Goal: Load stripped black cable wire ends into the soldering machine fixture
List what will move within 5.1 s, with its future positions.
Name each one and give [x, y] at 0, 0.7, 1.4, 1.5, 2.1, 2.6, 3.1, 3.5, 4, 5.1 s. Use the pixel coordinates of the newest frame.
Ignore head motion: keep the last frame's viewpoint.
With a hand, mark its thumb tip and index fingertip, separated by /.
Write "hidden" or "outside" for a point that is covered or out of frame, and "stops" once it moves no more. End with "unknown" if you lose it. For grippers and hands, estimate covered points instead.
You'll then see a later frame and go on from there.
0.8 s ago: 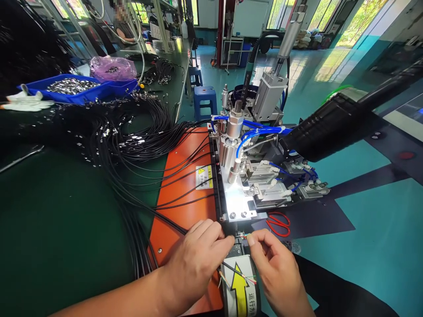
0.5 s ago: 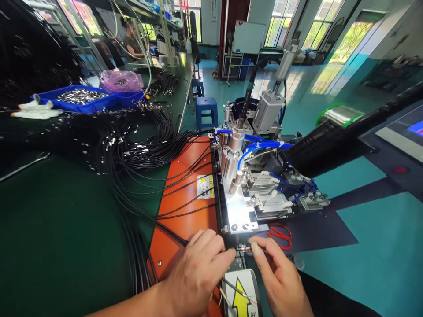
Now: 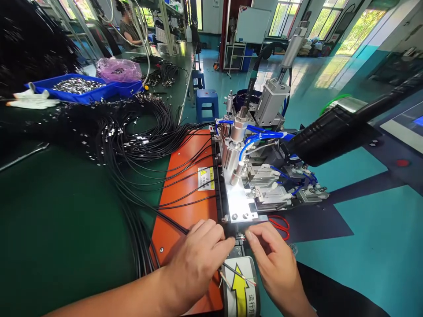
left hand: [229, 248]/[238, 244] [223, 248]/[231, 247] [218, 261]/[234, 244] [222, 265]/[237, 252] [230, 263]/[237, 262] [231, 260]/[233, 265] [231, 263]/[232, 270] [231, 262]/[234, 267] [231, 263]/[233, 268] [233, 266]/[231, 273]
right hand: [249, 233]/[246, 239] [248, 232]/[246, 246] [245, 295]/[239, 278] [241, 299]/[234, 290] [258, 265]/[257, 253] [258, 269]/[250, 255] [249, 261]/[244, 268] [258, 252]/[252, 261] [249, 256]/[246, 260] [242, 246]/[242, 259]

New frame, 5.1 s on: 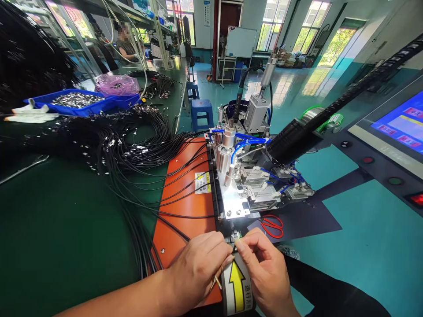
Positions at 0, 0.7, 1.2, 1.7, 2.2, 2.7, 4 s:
left hand: [229, 259]/[228, 266] [228, 257]/[231, 261] [224, 256]/[232, 259] [225, 254]/[233, 255] [224, 254]/[232, 256] [223, 249]/[236, 243] [222, 244]/[232, 239]
right hand: [237, 241]/[238, 253] [247, 234]/[253, 255] [246, 234]/[253, 252] [246, 234]/[252, 252] [246, 236]/[251, 252] [247, 230]/[247, 244] [244, 228]/[242, 240]

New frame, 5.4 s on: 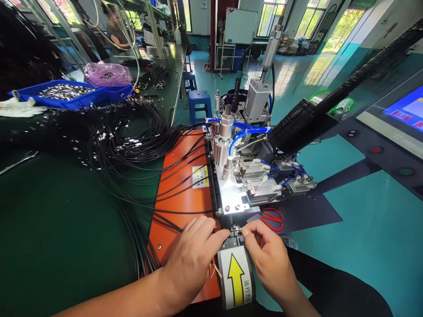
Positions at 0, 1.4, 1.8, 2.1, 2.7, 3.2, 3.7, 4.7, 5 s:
left hand: [218, 240]/[230, 235] [217, 240]/[230, 237] [214, 239]/[219, 245] [204, 248]/[218, 240] [197, 258]/[211, 256] [219, 255]/[228, 255] [220, 255]/[228, 253] [220, 255]/[227, 254] [220, 253]/[229, 250]
right hand: [243, 229]/[242, 241] [242, 221]/[239, 231] [242, 222]/[238, 234] [255, 228]/[251, 237] [261, 263]/[262, 278] [254, 289]/[257, 304] outside outside outside

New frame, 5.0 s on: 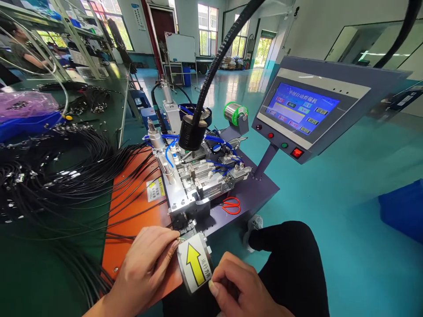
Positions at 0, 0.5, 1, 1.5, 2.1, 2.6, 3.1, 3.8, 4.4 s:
left hand: [175, 247]/[181, 241] [181, 239]/[188, 236] [181, 237]/[188, 237] [181, 240]/[190, 229] [183, 237]/[187, 239] [185, 236]/[186, 242] [186, 237]/[188, 240] [186, 238]/[187, 243] [189, 238]/[188, 244]
right hand: [216, 293]/[219, 297] [205, 241]/[201, 241] [190, 232]/[187, 239] [190, 235]/[184, 239] [192, 229]/[194, 236] [189, 225]/[191, 232] [194, 229]/[196, 236] [191, 227]/[193, 235] [201, 220]/[203, 229]

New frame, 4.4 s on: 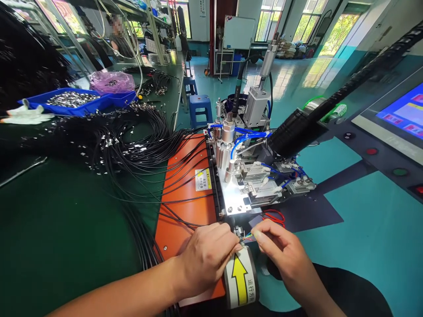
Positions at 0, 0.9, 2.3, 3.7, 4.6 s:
left hand: [239, 247]/[235, 252] [221, 238]/[237, 238] [227, 240]/[236, 242] [229, 239]/[238, 239] [227, 241]/[234, 241]
right hand: [255, 232]/[254, 242] [245, 224]/[244, 236] [246, 228]/[244, 238] [246, 225]/[243, 233] [245, 225]/[243, 237]

